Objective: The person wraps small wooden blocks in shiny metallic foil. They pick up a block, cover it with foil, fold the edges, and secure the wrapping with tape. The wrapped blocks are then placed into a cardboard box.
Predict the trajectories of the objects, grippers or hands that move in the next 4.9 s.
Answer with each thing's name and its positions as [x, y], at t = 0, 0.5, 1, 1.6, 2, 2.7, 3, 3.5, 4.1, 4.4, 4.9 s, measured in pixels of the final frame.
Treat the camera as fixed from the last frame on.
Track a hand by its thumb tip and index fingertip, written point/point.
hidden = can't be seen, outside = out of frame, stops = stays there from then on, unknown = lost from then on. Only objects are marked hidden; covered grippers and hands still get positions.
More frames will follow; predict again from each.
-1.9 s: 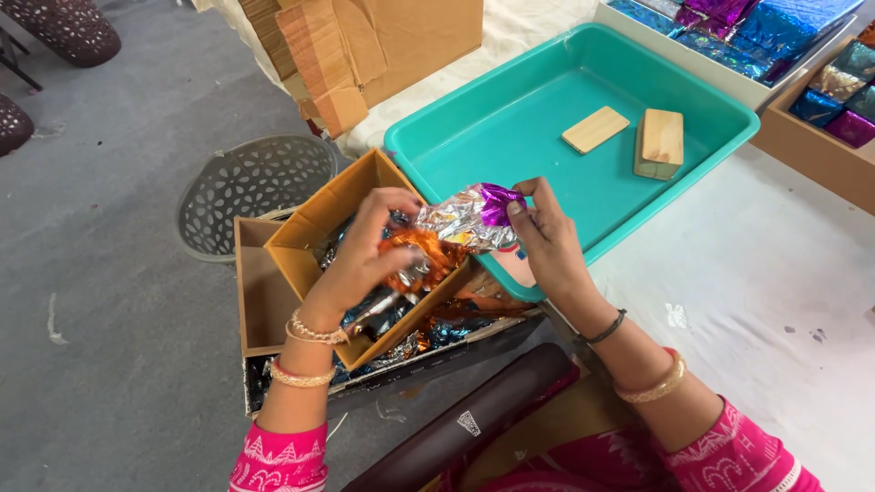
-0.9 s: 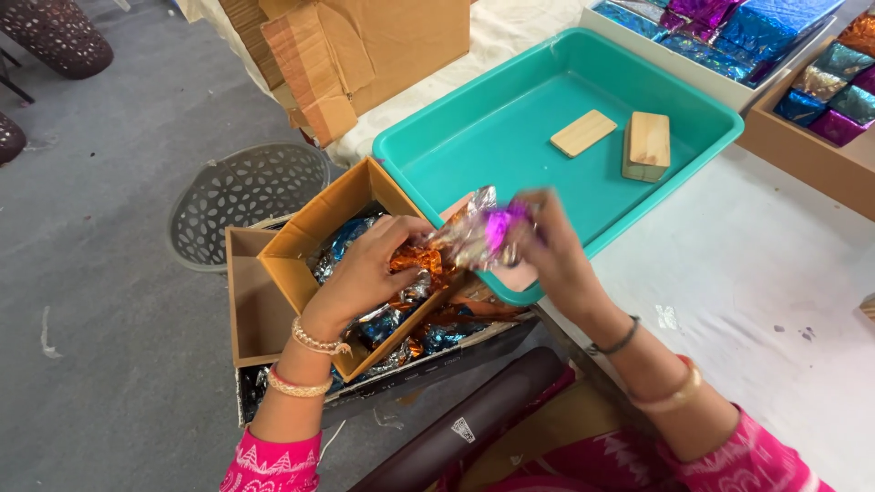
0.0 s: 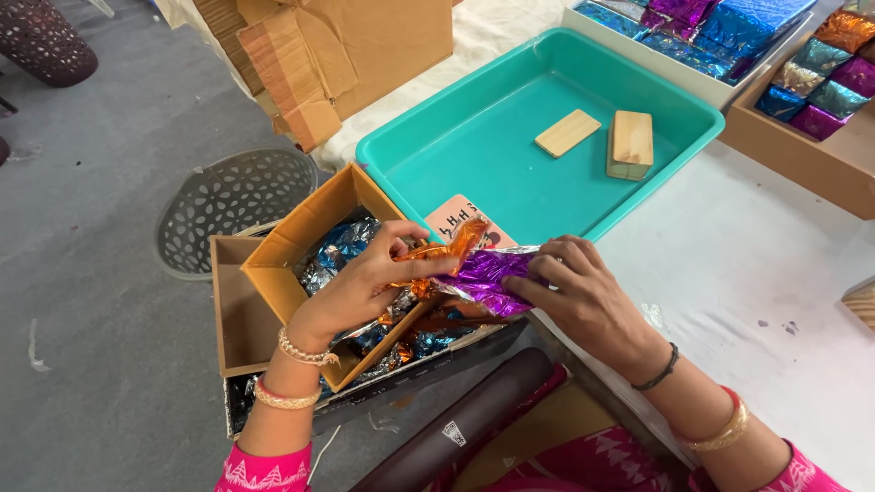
purple and silver foil sheet: [487, 280] [473, 282] [457, 279] [482, 272] [504, 260] [591, 200] [660, 256] [686, 286] [705, 291] [736, 303] outside
crumpled orange foil: [437, 256] [422, 255] [394, 253] [383, 250] [393, 262] [368, 264] [390, 283] [367, 271] [331, 253] [331, 253] hidden
yellow-brown cardboard box: [340, 273] [340, 273] [340, 273] [340, 273] [340, 273] [340, 273] [333, 266] [332, 257] [331, 268] [358, 253] [358, 253]
left hand: [395, 287]/[452, 255] [413, 264]/[422, 234] [390, 233]/[380, 238] [367, 225]/[357, 225] [382, 257]/[379, 249] [384, 256]/[367, 242] [386, 297]/[389, 286] [369, 275]/[383, 256] [347, 225]/[325, 239] [520, 273]/[510, 263] outside
right hand: [532, 304]/[505, 279] [510, 316]/[502, 293] [479, 273]/[487, 263] [522, 243]/[533, 236] [548, 222]/[557, 220] [653, 195]/[660, 196] [730, 248]/[728, 248] [745, 270]/[746, 275] [761, 265]/[759, 268] [815, 282]/[817, 283] outside

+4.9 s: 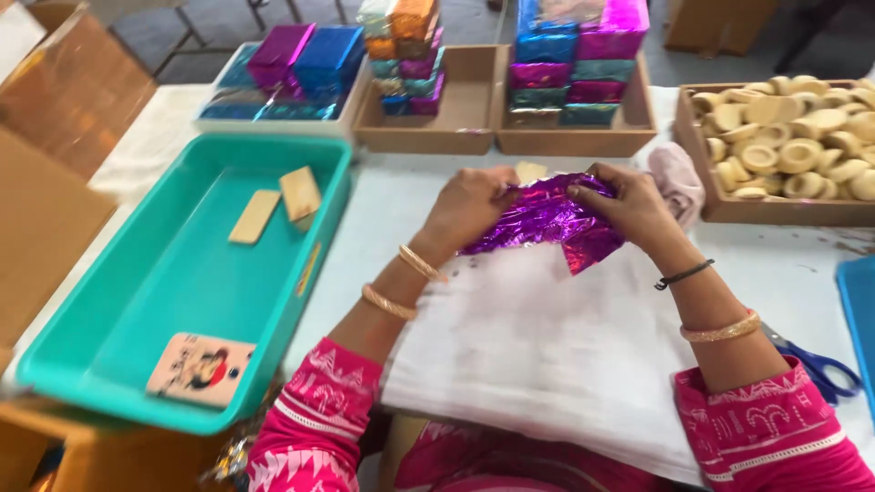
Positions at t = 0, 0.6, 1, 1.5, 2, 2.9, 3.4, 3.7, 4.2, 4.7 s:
purple and silver foil sheet: [550, 219] [539, 191] [535, 171] [573, 181] [553, 203] [549, 212] [554, 242] [563, 265] [577, 256] [583, 259]
left hand: [516, 191]/[513, 179] [480, 167]/[480, 168] [478, 170]/[480, 172] [487, 158]/[504, 130] [529, 185]/[516, 147] [486, 159]/[486, 165] [506, 185]/[506, 180] [541, 205]/[541, 188] [529, 186]/[537, 173] [526, 200]/[524, 178]
right hand: [572, 191]/[584, 195] [631, 171]/[642, 151] [529, 229]/[558, 185] [607, 167]/[612, 160] [596, 186]/[602, 175] [619, 161]/[625, 165] [623, 169]/[630, 149] [546, 214]/[557, 173] [559, 195]/[574, 188] [568, 187]/[579, 188]

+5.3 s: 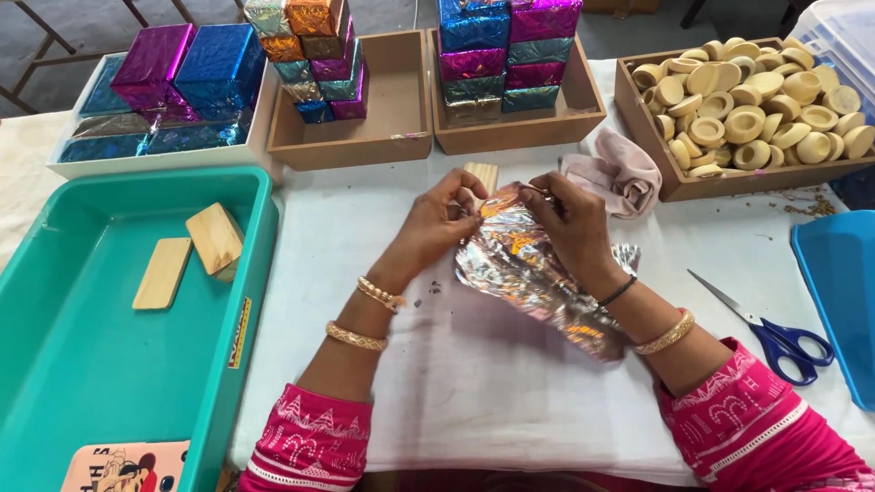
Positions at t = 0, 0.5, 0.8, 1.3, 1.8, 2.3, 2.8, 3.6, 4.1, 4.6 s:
purple and silver foil sheet: [539, 272] [532, 277] [553, 292] [557, 286] [556, 283] [567, 279] [543, 290] [531, 273] [496, 247] [483, 234]
stack of wooden blocks: [480, 179] [480, 179] [480, 179] [480, 179] [480, 179] [480, 179] [480, 179] [447, 206] [473, 171] [471, 205]
left hand: [485, 220]/[482, 196] [457, 198]/[467, 184] [543, 297]/[550, 280] [553, 314]/[547, 246] [559, 313]/[536, 240] [552, 304]/[533, 262] [561, 331]/[569, 280] [560, 329]/[571, 273] [527, 270]/[499, 204] [459, 221]/[457, 179]
right hand: [523, 193]/[531, 191] [519, 197]/[527, 196] [521, 206]/[524, 195] [556, 237]/[554, 226] [543, 220]/[549, 215] [558, 222]/[554, 200] [549, 188]/[544, 177] [473, 210]/[470, 177] [511, 185]/[513, 151] [503, 221]/[493, 193]

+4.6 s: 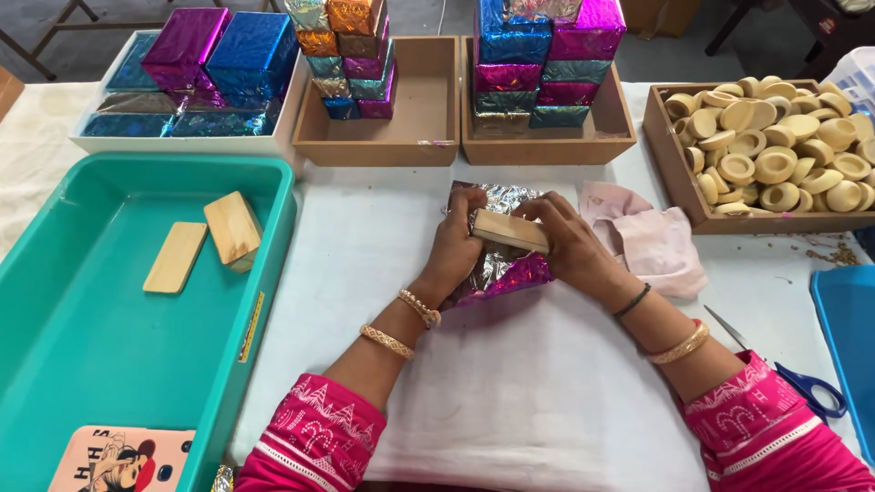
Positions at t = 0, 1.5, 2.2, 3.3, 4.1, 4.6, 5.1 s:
purple and silver foil sheet: [503, 253] [500, 252] [503, 233] [499, 253] [496, 265] [499, 267] [513, 265]
stack of wooden blocks: [510, 232] [509, 248] [506, 248] [503, 257] [492, 273] hidden hidden
left hand: [477, 236]/[480, 195] [486, 267]/[497, 224] [491, 272]/[497, 225] [483, 208]/[490, 204] [446, 261]/[478, 251] [499, 268]/[510, 223] [489, 274]/[508, 239]
right hand: [524, 243]/[518, 214] [541, 227]/[543, 195] [528, 239]/[530, 208] [522, 281]/[521, 237] [542, 286]/[536, 272] [544, 290]/[545, 277] [549, 264]/[540, 233]

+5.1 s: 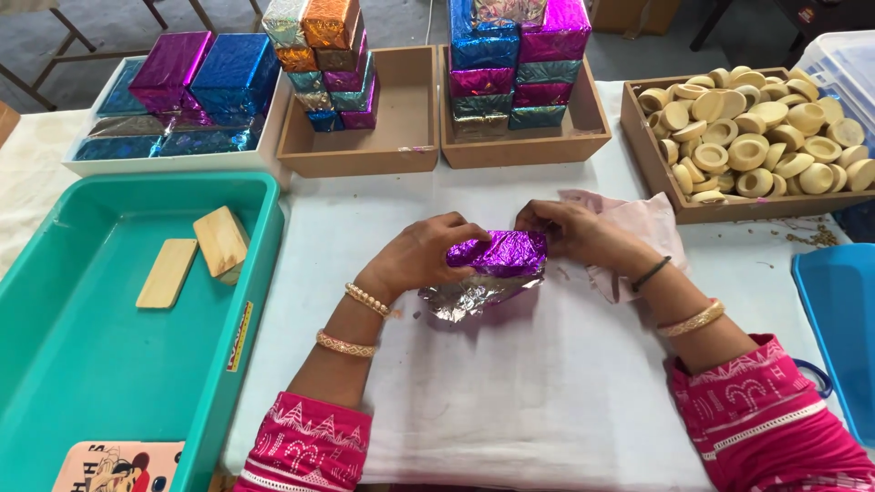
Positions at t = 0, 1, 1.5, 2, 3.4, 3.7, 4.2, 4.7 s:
purple and silver foil sheet: [495, 262] [482, 250] [469, 247] [472, 253] [475, 252] [473, 249] [490, 242] [488, 240]
left hand: [472, 273]/[487, 237] [469, 263]/[485, 221] [395, 227]/[414, 219] [416, 240]/[436, 221] [434, 254]/[441, 238] [430, 261]/[427, 262] [476, 257]/[475, 234] [473, 258]/[476, 233]
right hand: [531, 260]/[519, 230] [503, 253]/[503, 231] [510, 261]/[513, 249] [521, 266]/[507, 246] [524, 267]/[505, 254] [516, 266]/[502, 250] [522, 263]/[517, 253] [501, 314]/[477, 264]

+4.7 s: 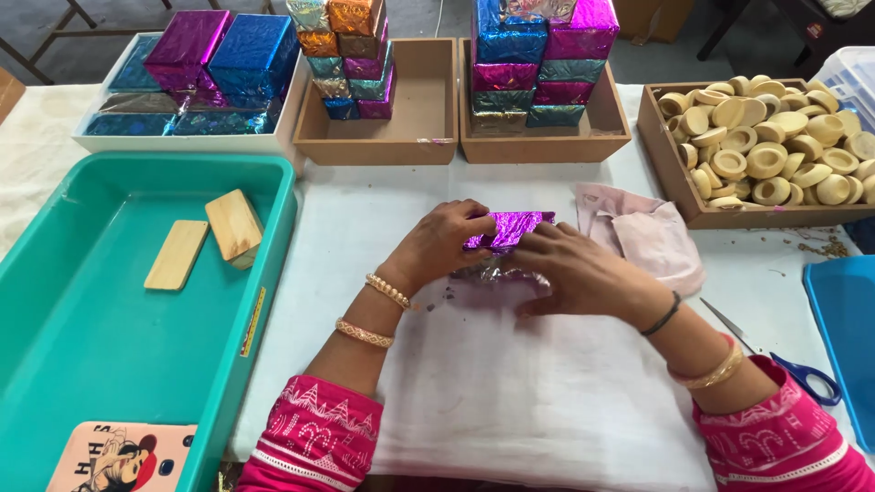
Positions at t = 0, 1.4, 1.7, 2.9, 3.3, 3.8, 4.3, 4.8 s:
purple and silver foil sheet: [507, 235] [492, 233] [516, 235] [520, 229] [482, 230] [480, 232] [500, 232] [499, 232]
left hand: [489, 252]/[494, 228] [462, 211]/[457, 208] [500, 234]/[498, 233] [501, 236]/[498, 227] [459, 234]/[438, 221] [448, 246]/[442, 240] [490, 235]/[488, 229] [492, 223]/[487, 213]
right hand: [517, 310]/[496, 258] [516, 230]/[534, 226] [517, 229]/[536, 222] [550, 196]/[555, 190] [508, 221]/[515, 209] [498, 218]/[500, 211] [504, 217]/[507, 210] [512, 209]/[506, 202]

